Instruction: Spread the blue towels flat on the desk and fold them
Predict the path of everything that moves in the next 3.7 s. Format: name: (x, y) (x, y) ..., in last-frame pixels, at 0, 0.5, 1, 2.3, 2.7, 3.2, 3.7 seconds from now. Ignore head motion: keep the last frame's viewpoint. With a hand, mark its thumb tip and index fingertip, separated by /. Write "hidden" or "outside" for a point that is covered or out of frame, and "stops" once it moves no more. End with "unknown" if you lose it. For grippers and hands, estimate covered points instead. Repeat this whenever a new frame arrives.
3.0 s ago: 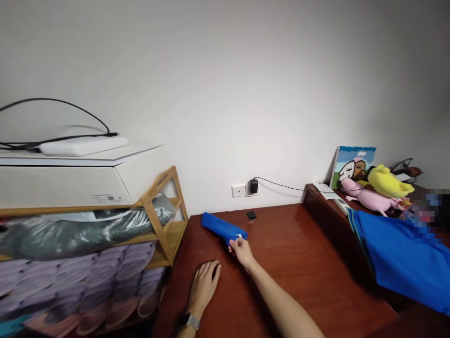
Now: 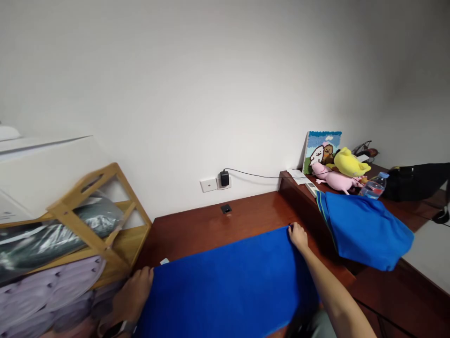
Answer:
blue towel with white tag: (225, 286) (226, 283) (225, 297) (231, 292) (234, 301) (225, 296) (227, 296)
left hand: (154, 269)/(153, 280) (157, 300)/(167, 286) outside (168, 283)/(162, 269) (208, 279)/(211, 262) (153, 300)/(142, 288) (217, 302)/(218, 280)
right hand: (290, 227)/(291, 226) (263, 251)/(259, 244) (299, 271)/(295, 257) (286, 235)/(289, 227) (210, 278)/(210, 261) (289, 241)/(291, 232) (234, 289)/(231, 269)

